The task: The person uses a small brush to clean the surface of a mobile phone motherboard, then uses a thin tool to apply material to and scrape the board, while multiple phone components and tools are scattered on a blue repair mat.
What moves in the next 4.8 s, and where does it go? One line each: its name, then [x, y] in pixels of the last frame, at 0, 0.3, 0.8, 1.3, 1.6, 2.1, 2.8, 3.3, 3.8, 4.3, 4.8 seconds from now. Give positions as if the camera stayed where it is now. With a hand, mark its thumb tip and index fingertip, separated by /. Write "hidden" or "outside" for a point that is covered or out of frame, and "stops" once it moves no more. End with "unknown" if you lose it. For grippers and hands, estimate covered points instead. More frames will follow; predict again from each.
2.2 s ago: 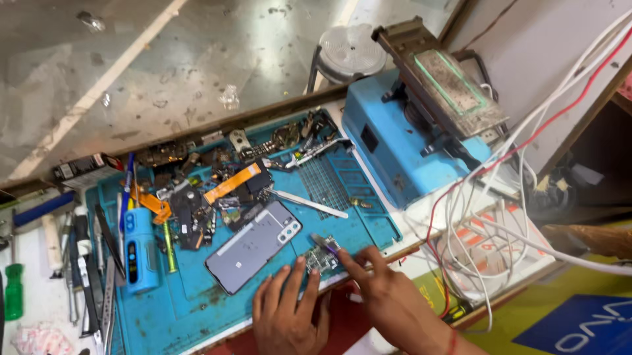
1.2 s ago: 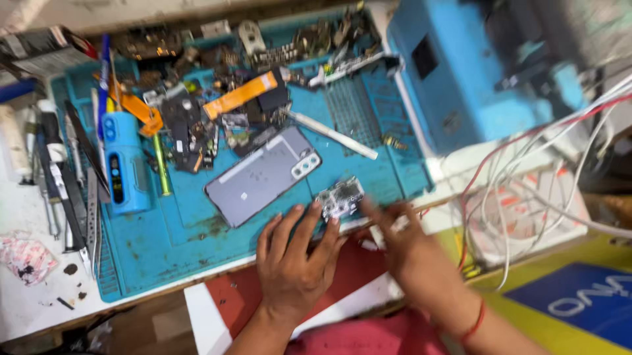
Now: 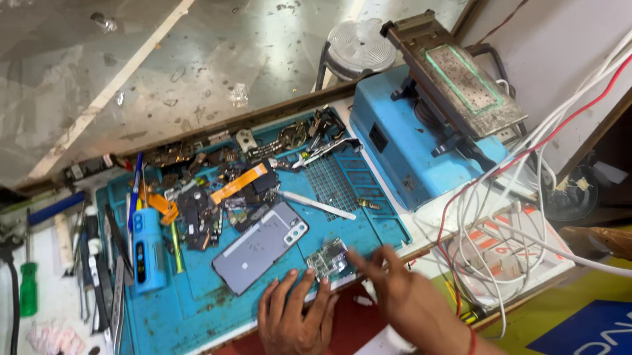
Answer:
purple toothbrush: [348, 255] [351, 249] [347, 252] [335, 256] [314, 265] [330, 262] [337, 276] [350, 272] [351, 249] [337, 270] [334, 280]
small phone motherboard: [328, 259] [327, 260] [324, 256] [283, 285] [283, 285] [283, 285] [324, 253] [317, 261] [317, 257] stops
left hand: [331, 295]/[325, 280] [333, 295]/[325, 280] [329, 295]/[321, 278] outside outside outside [326, 283]/[313, 268] [317, 283]/[303, 271] [315, 287]/[308, 275] stops
right hand: [382, 298]/[348, 263] [387, 262]/[348, 246] [382, 268]/[346, 250] [361, 273]/[337, 256] [347, 281]/[325, 264] [366, 279]/[340, 262] [379, 299]/[348, 264] [389, 303]/[351, 263] [385, 300]/[352, 257] [373, 307]/[341, 269] [376, 305]/[341, 270]

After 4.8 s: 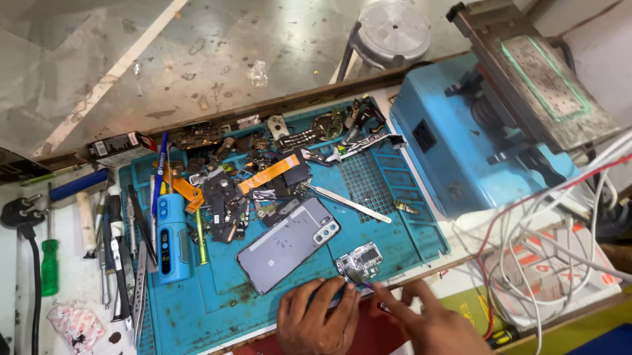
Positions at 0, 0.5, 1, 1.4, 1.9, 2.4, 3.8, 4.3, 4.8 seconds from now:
purple toothbrush: [369, 286] [380, 270] [407, 268] [384, 280] [380, 263] [368, 275] [388, 257] [383, 299] [382, 294]
left hand: [353, 291]/[350, 285] [357, 290]/[350, 282] [373, 287]/[352, 254] [367, 288]/[342, 254] [364, 291]/[340, 263] [366, 286]/[344, 260] [360, 296]/[352, 284] [362, 296]/[355, 287] [355, 294]/[351, 284]
right hand: [415, 316]/[377, 275] [415, 305]/[384, 260] [431, 304]/[406, 255] [423, 307]/[391, 264] [409, 307]/[381, 263] [388, 284]/[384, 263] [429, 300]/[398, 258] [427, 328]/[391, 299] [418, 328]/[383, 291]

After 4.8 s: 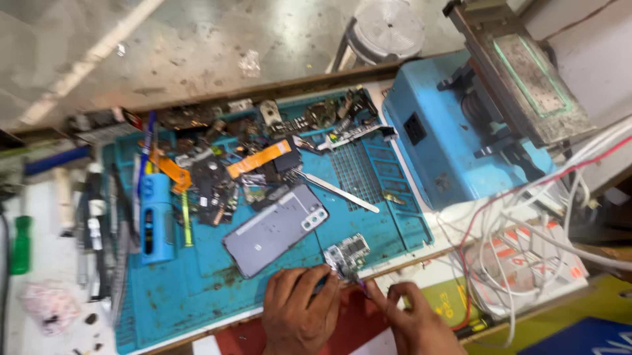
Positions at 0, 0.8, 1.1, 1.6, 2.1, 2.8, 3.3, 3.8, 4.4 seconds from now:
purple toothbrush: [361, 284] [383, 250] [363, 258] [383, 262] [378, 246] [365, 247] [365, 266] [360, 274] [370, 270]
left hand: [337, 281]/[334, 271] [344, 286]/[341, 277] [344, 288]/[341, 279] [342, 289]/[340, 280] [341, 285]/[338, 278] [341, 285]/[324, 260] [346, 287]/[337, 283] stops
right hand: [394, 318]/[362, 280] [410, 295]/[393, 255] [398, 304]/[374, 262] [413, 298]/[392, 260] [403, 283]/[385, 247] [406, 288]/[377, 249] [399, 301]/[367, 262] [394, 311]/[363, 270] [405, 307]/[376, 266]

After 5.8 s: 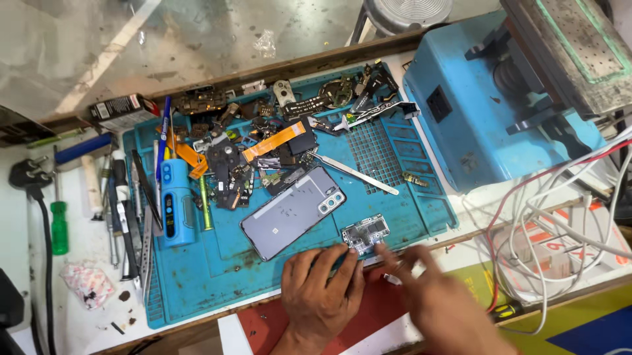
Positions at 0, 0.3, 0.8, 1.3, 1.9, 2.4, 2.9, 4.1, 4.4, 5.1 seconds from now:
purple toothbrush: [377, 248] [368, 250] [393, 254] [390, 243] [394, 225] [356, 235] [370, 266] [346, 257] [337, 266] [326, 251]
small phone motherboard: [365, 235] [360, 237] [360, 240] [357, 233] [358, 231] [350, 220] [350, 220] [360, 236] stops
left hand: [358, 262]/[352, 252] [355, 263]/[349, 254] [356, 259]/[351, 251] [359, 257]/[354, 248] [361, 259]/[357, 254] [256, 310]/[217, 213] [347, 273]/[346, 252] [323, 280]/[326, 253] [319, 289]/[315, 268] [321, 264]/[311, 266]
right hand: [413, 292]/[378, 242] [414, 307]/[380, 253] [430, 291]/[393, 246] [424, 285]/[395, 238] [435, 269]/[408, 229] [383, 263]/[357, 230] [383, 258]/[373, 222] [379, 248]/[373, 206] [379, 246]/[373, 210] [382, 243]/[370, 211]

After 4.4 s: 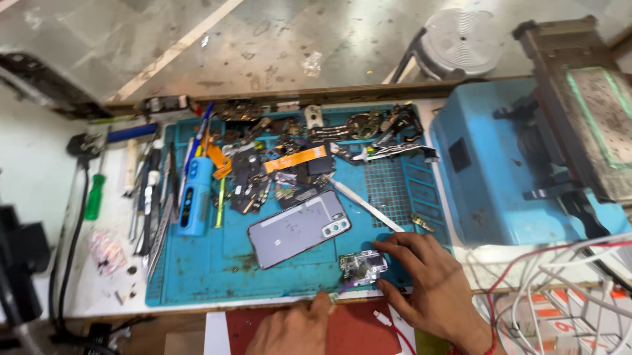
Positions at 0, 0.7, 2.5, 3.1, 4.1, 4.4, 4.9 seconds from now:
purple toothbrush: [338, 293] [329, 275] [312, 292] [332, 300] [326, 302] [330, 306] [384, 310]
small phone motherboard: [362, 268] [363, 266] [353, 254] [361, 264] [359, 273] [357, 266] [361, 266]
left hand: [315, 312]/[316, 290] [321, 286]/[312, 287] [309, 314]/[303, 290] [312, 337]/[321, 302] [304, 341]/[311, 306] [311, 332]/[314, 301] [361, 329]/[374, 317]
right hand: [381, 282]/[382, 244] [385, 279]/[379, 245] [365, 274]/[354, 239] [375, 283]/[374, 240] [375, 286]/[373, 246] [373, 280]/[371, 241] [382, 332]/[377, 293]

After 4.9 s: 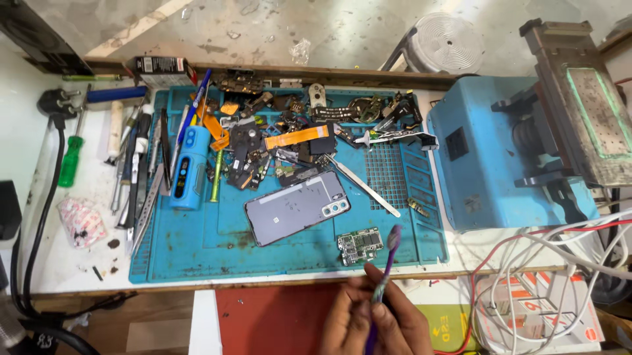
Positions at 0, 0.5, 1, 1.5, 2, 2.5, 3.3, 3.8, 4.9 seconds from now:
purple toothbrush: [381, 287] [389, 282] [375, 274] [391, 268] [370, 240] [378, 260] [354, 264] [374, 252] [384, 240]
left hand: [362, 303]/[372, 294] [357, 299]/[355, 269] [351, 292]/[345, 260] [350, 290]/[344, 260] [351, 288]/[342, 261] [347, 289]/[343, 260] [342, 283]/[338, 259] [343, 282]/[339, 258] [340, 265]/[346, 219]
right hand: [378, 307]/[373, 272] [398, 316]/[395, 283] [405, 320]/[385, 265] [402, 310]/[394, 256] [384, 297]/[378, 244] [398, 315]/[377, 257] [384, 313]/[367, 256] [395, 303]/[380, 251] [426, 264]/[391, 232]

